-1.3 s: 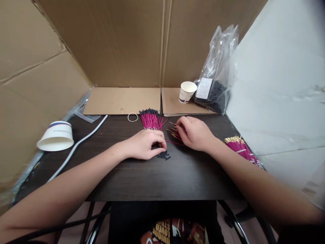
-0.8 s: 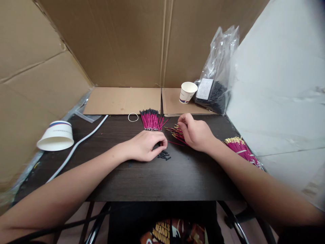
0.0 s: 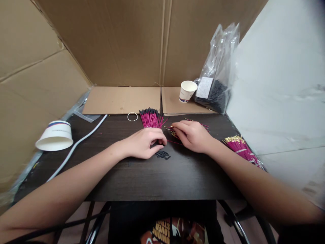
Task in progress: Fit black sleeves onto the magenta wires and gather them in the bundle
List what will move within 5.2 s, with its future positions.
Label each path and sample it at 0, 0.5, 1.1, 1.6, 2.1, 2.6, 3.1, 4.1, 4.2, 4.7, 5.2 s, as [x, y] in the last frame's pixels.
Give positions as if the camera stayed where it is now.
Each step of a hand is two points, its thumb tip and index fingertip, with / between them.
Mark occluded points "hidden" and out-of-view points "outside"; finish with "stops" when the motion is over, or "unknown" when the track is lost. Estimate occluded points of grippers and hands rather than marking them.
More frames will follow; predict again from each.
magenta wire with gold tip: [175, 127] [175, 127] [173, 129] [172, 130] [172, 129] [172, 128] [173, 130] [173, 129] [173, 129] [169, 130] [169, 131]
small black sleeve: hidden hidden hidden hidden [165, 130] [165, 128] [167, 129] [168, 128] [168, 128] [172, 124] [173, 123]
left hand: [162, 147]/[165, 147] [163, 144]/[161, 142] [162, 141]/[160, 143] [160, 142]/[159, 143] [164, 136]/[163, 133] [164, 132]/[164, 130] [165, 133]/[165, 132] [167, 137]/[167, 129] [167, 138]/[167, 129] [170, 139]/[170, 137] [170, 140]/[170, 141]
right hand: [176, 130]/[171, 128] [174, 130]/[171, 127] [174, 131]/[173, 131] [174, 133]/[172, 133] [175, 132]/[173, 132] [176, 132]/[174, 132] [176, 133]/[173, 132] [174, 131]/[171, 130] [174, 130]/[171, 129] [169, 132]/[168, 132] [170, 130]/[170, 132]

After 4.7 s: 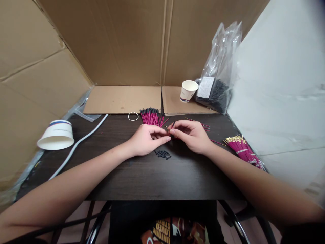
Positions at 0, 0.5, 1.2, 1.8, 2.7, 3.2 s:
left hand: [171, 139]/[170, 137] [171, 140]/[170, 141] [170, 140]/[169, 141] stops
right hand: [170, 132]/[169, 131] [170, 130]/[170, 132] [168, 135]/[169, 135] [172, 127]/[172, 128] [174, 124]/[177, 126] [174, 124]/[177, 127]

